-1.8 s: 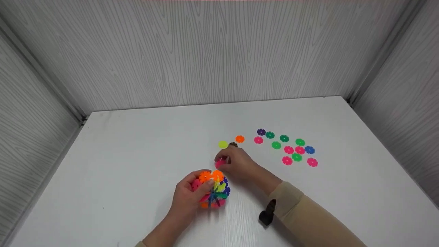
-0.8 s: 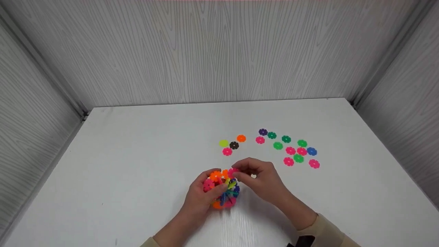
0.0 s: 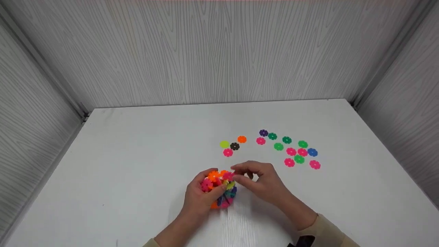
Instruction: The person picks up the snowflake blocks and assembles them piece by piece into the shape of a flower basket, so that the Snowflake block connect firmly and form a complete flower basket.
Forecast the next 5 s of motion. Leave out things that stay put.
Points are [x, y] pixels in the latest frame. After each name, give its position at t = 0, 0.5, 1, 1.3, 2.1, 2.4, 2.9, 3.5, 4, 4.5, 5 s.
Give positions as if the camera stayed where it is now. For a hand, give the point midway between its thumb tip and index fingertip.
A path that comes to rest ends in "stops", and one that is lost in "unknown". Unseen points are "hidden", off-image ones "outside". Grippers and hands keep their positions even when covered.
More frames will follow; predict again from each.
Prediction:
multicolored snowflake block basket: [219, 189] [216, 187] [216, 186] [217, 187] [219, 188] [219, 190] [219, 189] [220, 191] [219, 188] [218, 189] [225, 197]
pink snowflake block: [228, 176] [224, 173] [223, 172] [221, 173] [221, 175] [220, 177] [219, 176] [220, 177] [218, 174] [218, 175] [224, 181]
pink snowflake block: [289, 163] [289, 163] [288, 163] [274, 163] [233, 174] [232, 177] [234, 172] [229, 177] [231, 175] [229, 176] [234, 173]
right hand: [231, 168] [285, 150] [282, 158] [269, 160] [231, 170] [228, 172] [231, 169] [227, 174] [228, 170] [229, 172] [232, 168]

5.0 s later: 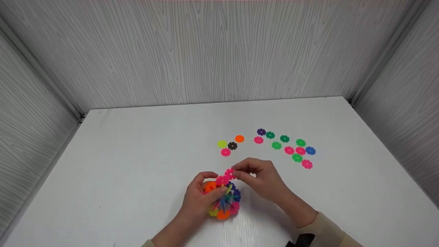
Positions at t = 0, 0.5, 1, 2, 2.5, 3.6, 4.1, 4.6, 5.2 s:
multicolored snowflake block basket: [222, 197] [218, 193] [217, 192] [226, 195] [221, 190] stops
pink snowflake block: [222, 181] [217, 177] [215, 175] [217, 182] [211, 179] [206, 176] [205, 180] stops
pink snowflake block: [230, 174] [233, 174] [230, 174] [228, 177] [221, 173] [216, 170] [213, 172] [215, 174] [218, 175]
pink snowflake block: [307, 164] [307, 164] [307, 164] [307, 164] [307, 164] [301, 163] [242, 165] [229, 174] [227, 176]
left hand: [221, 176] [215, 172] [213, 170] [221, 177] [218, 174] [213, 171] [213, 173] stops
right hand: [230, 168] [229, 168] [227, 169] [227, 169] [259, 146] [294, 160] [238, 163] [226, 169] [223, 173]

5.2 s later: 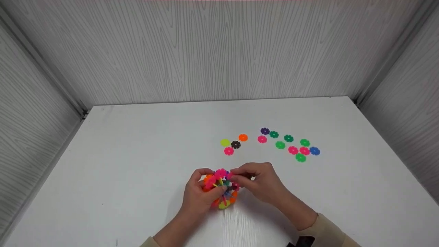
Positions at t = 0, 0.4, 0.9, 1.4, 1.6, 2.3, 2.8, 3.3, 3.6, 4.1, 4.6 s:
pink snowflake block: [221, 174] [223, 177] [218, 178] [216, 176] [216, 175] [211, 172] stops
pink snowflake block: [231, 176] [232, 177] [230, 177] [228, 174] [227, 174] [222, 168] stops
pink snowflake block: [229, 151] [229, 151] [229, 151] [229, 154] [233, 158] [241, 168] [233, 173] stops
right hand: [227, 172] [230, 171] [232, 149] [223, 149] [226, 154] [238, 162] [230, 169] stops

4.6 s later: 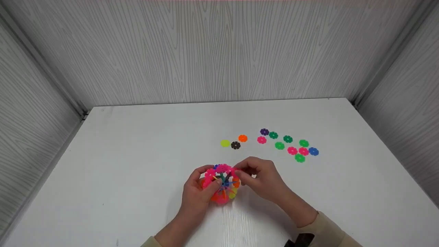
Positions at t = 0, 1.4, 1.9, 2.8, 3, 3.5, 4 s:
multicolored snowflake block basket: [222, 184] [237, 193] [234, 192] [227, 190] [227, 190] [225, 186] [225, 186]
pink snowflake block: [222, 168] [225, 180] [222, 180] [217, 178] [217, 178] [213, 175] [214, 176]
pink snowflake block: [233, 172] [235, 175] [232, 174] [228, 172] [228, 173] [223, 169] [224, 169]
dark brown snowflake block: [235, 145] [235, 145] [235, 145] [238, 155] [242, 161] [239, 167] [236, 170]
left hand: [215, 168] [224, 173] [227, 178] [224, 177] [223, 178] [220, 174] [220, 174]
right hand: [231, 169] [233, 168] [239, 145] [233, 153] [237, 157] [237, 163] [232, 167]

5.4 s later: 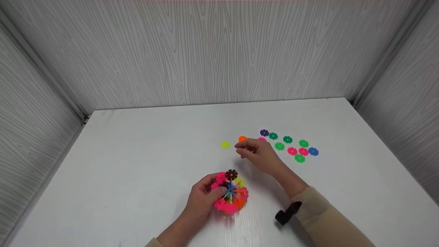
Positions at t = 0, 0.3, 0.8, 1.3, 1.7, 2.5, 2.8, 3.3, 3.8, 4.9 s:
dark brown snowflake block: [231, 174] [229, 173] [226, 172] [225, 171] [223, 171] [223, 172] [224, 174] [225, 172] [222, 186] [216, 181]
yellow snowflake block: [226, 145] [226, 145] [227, 148] [240, 164] [243, 166] [235, 173] [234, 174] [235, 173] [233, 181] [226, 176]
right hand: [233, 147] [224, 139] [222, 145] [235, 160] [237, 163] [232, 168] [231, 170] [231, 167] [231, 172] [237, 140]

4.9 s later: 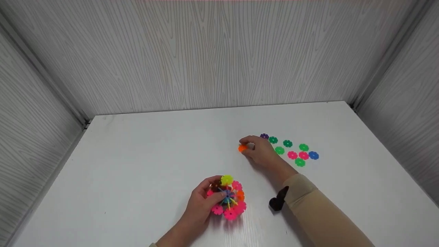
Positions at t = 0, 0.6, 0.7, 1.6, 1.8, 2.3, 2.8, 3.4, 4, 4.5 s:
yellow snowflake block: [226, 180] [225, 179] [224, 178] [222, 177] [222, 177] [222, 179] [222, 177] [222, 188] [219, 185] [219, 185]
orange snowflake block: [243, 148] [246, 168] [246, 171] [233, 179] [232, 179] [232, 181] [232, 177] [232, 183] [229, 180] [229, 180]
pink snowflake block: [261, 145] [261, 145] [261, 145] [261, 145] [261, 145] [261, 145] [261, 145] [261, 145] [261, 144] [258, 154]
right hand: [238, 144] [240, 163] [239, 165] [230, 173] [229, 173] [228, 177] [228, 173] [232, 172] [257, 139] [252, 148]

